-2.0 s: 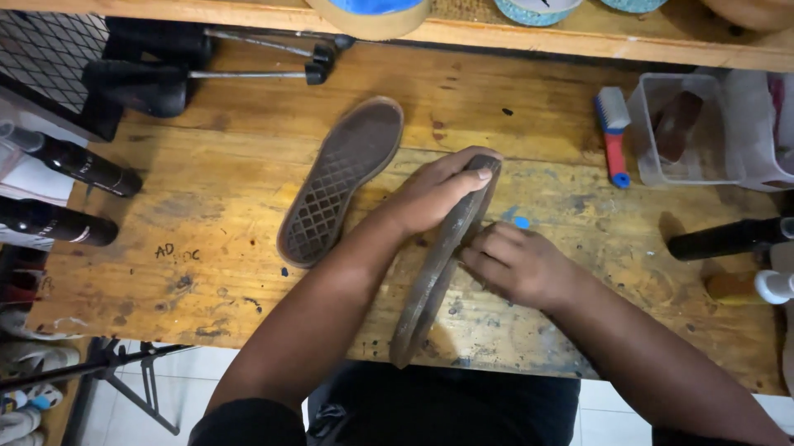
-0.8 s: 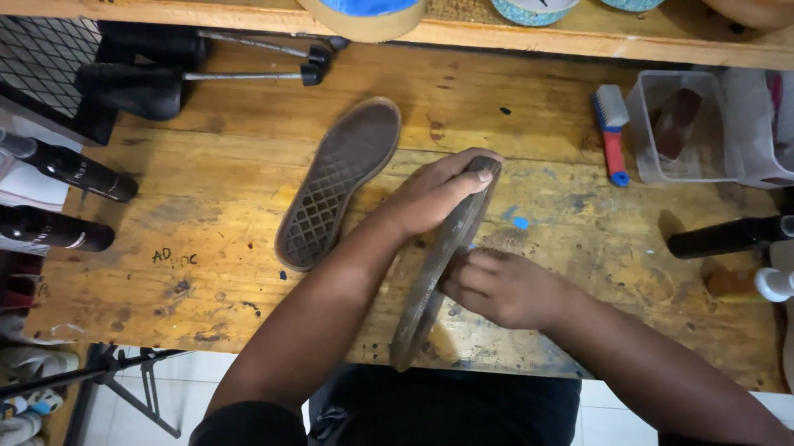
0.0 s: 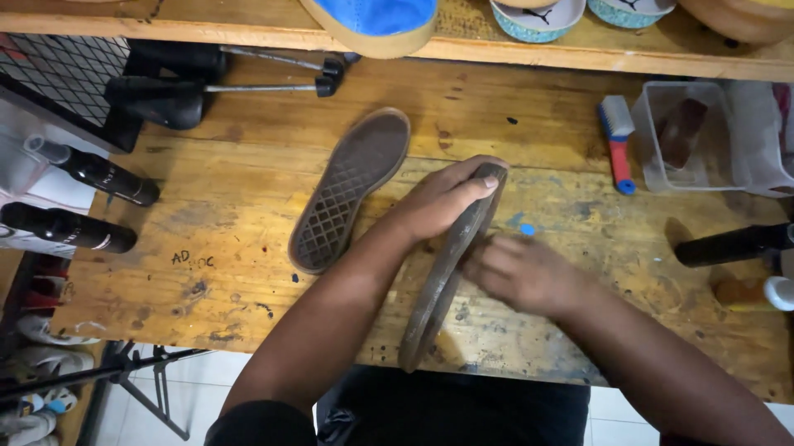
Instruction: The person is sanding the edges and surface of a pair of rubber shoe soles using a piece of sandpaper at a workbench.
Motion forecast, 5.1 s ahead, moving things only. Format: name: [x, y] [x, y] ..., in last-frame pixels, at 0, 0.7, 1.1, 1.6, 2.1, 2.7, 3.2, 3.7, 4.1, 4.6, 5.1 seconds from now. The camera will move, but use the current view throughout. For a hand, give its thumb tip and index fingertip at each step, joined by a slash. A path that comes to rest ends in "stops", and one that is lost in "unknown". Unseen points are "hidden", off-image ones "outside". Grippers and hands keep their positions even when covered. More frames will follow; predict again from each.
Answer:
brown rubber shoe sole: [450, 264] [447, 262] [449, 254] [452, 248] [453, 248] [455, 250] stops
small dark piece of sandpaper: [468, 260] [464, 269] [460, 265] [450, 291] [459, 271] [469, 251] [479, 235] [480, 230] [489, 218] [482, 232] [481, 232]
left hand: [495, 179]/[507, 159] [486, 174]/[501, 155] [480, 168]/[498, 148] [480, 160]/[494, 142] [485, 159]/[498, 141] [486, 163]/[502, 146] stops
right hand: [476, 283]/[468, 276] [471, 288]/[468, 288] [465, 277]/[459, 274] [454, 310]/[449, 308] [468, 291]/[466, 289] [477, 275]/[470, 272] [482, 256]/[474, 247] [487, 248]/[478, 242] [491, 238]/[483, 230] [488, 244]/[475, 236] [488, 260]/[478, 247]

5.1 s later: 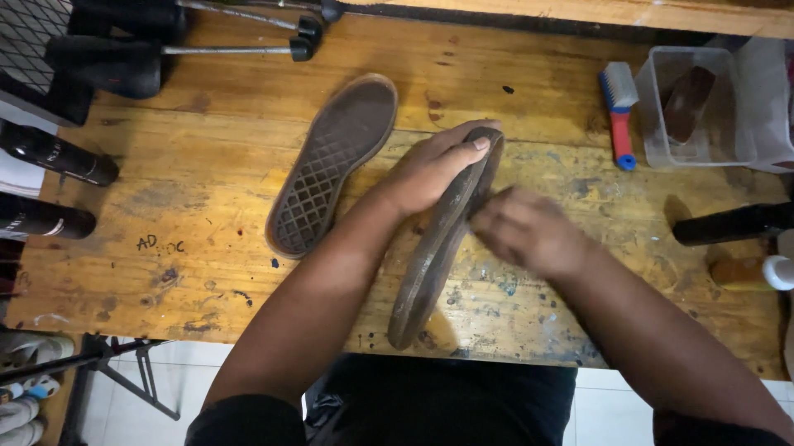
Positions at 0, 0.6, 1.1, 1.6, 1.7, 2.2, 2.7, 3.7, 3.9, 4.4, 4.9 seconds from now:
small dark piece of sandpaper: [475, 212] [463, 230] [490, 187] [475, 217] [484, 194] [477, 208] [483, 197] [488, 184] [471, 216] [487, 186] [472, 215]
right hand: [482, 241]/[472, 228] [474, 256]/[458, 246] [492, 204]/[486, 190] [478, 233]/[468, 228] [488, 206]/[481, 199] [479, 228]/[472, 223] [488, 210]/[477, 201] [489, 197]/[482, 189] [475, 232]/[466, 224] [489, 199]/[482, 190] [476, 236]/[467, 229]

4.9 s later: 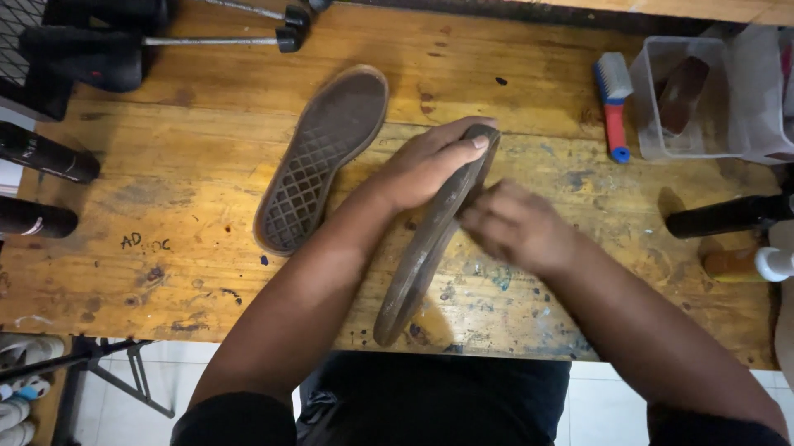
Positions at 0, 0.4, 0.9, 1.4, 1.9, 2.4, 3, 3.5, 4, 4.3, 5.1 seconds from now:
small dark piece of sandpaper: [465, 209] [477, 186] [472, 198] [479, 185] [464, 210] [481, 181] [468, 205] [475, 192] [468, 206] [463, 211] [479, 183]
right hand: [469, 231]/[460, 224] [482, 199]/[470, 189] [476, 205]/[471, 199] [481, 199]/[472, 189] [472, 233]/[461, 224] [483, 192]/[476, 181] [473, 220]/[464, 215] [479, 210]/[470, 196] [473, 225]/[464, 217] [466, 232]/[461, 230] [481, 200]/[474, 188]

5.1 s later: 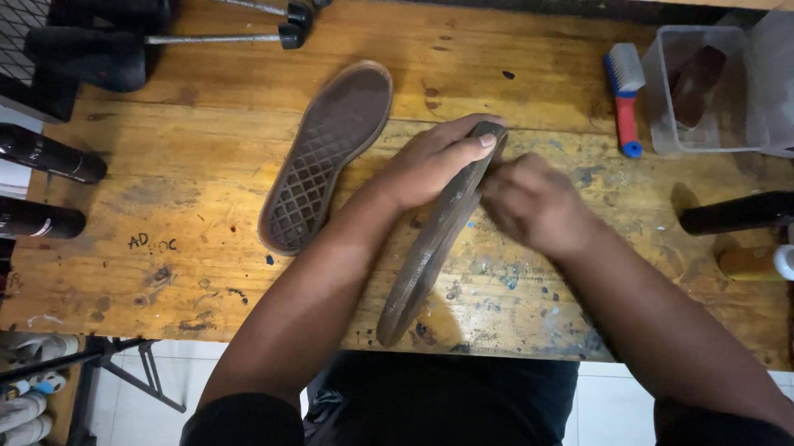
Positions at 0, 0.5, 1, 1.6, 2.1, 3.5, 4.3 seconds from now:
small dark piece of sandpaper: [485, 182] [466, 220] [489, 181] [486, 183] [464, 220] [465, 217] [486, 181]
right hand: [486, 199]/[480, 187] [471, 238]/[459, 231] [495, 198]/[485, 187] [491, 193]/[481, 186] [470, 236]/[457, 228] [472, 238]/[459, 228] [488, 189]/[482, 187]

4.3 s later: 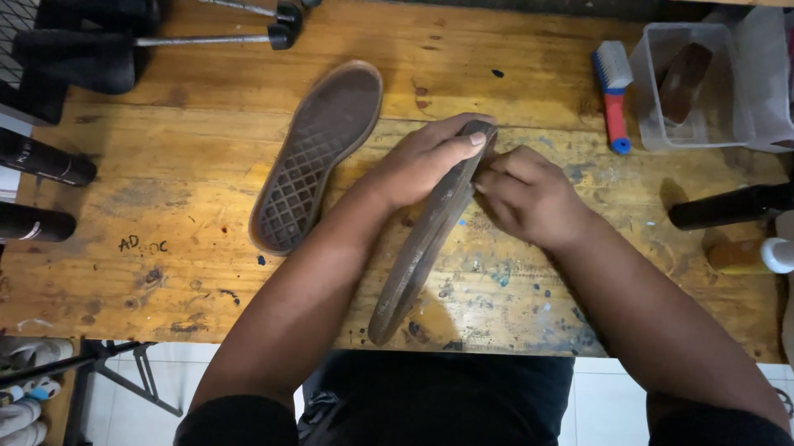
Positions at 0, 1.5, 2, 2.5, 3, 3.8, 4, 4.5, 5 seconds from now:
small dark piece of sandpaper: [478, 178] [459, 211] [476, 181] [453, 216] [476, 181] [456, 213] [479, 179] [459, 210] [476, 182]
right hand: [480, 187]/[474, 184] [466, 228]/[452, 225] [479, 192]/[472, 185] [457, 228]/[449, 222] [477, 190]/[470, 184] [464, 230]/[451, 225] [481, 188]/[472, 181] [464, 225]/[455, 221] [476, 194]/[469, 187]

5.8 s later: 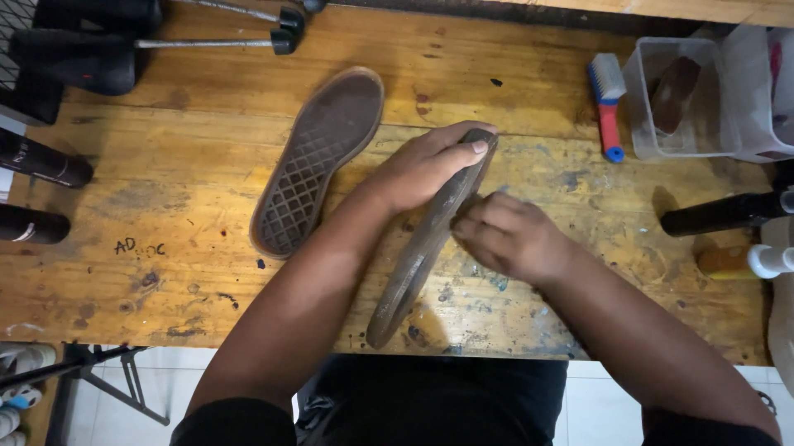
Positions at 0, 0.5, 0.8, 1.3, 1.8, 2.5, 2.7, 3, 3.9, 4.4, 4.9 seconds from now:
small dark piece of sandpaper: [458, 221] [477, 188] [476, 188] [456, 222] [462, 210] [462, 210] [464, 208] [462, 209] [474, 193] [456, 220] [478, 187]
right hand: [459, 235]/[450, 230] [481, 198]/[473, 191] [479, 202]/[471, 193] [459, 247]/[454, 240] [468, 221]/[469, 223] [465, 230]/[461, 222] [467, 228]/[457, 217] [467, 228]/[457, 218] [475, 211]/[468, 200] [462, 239]/[452, 230] [477, 203]/[472, 191]

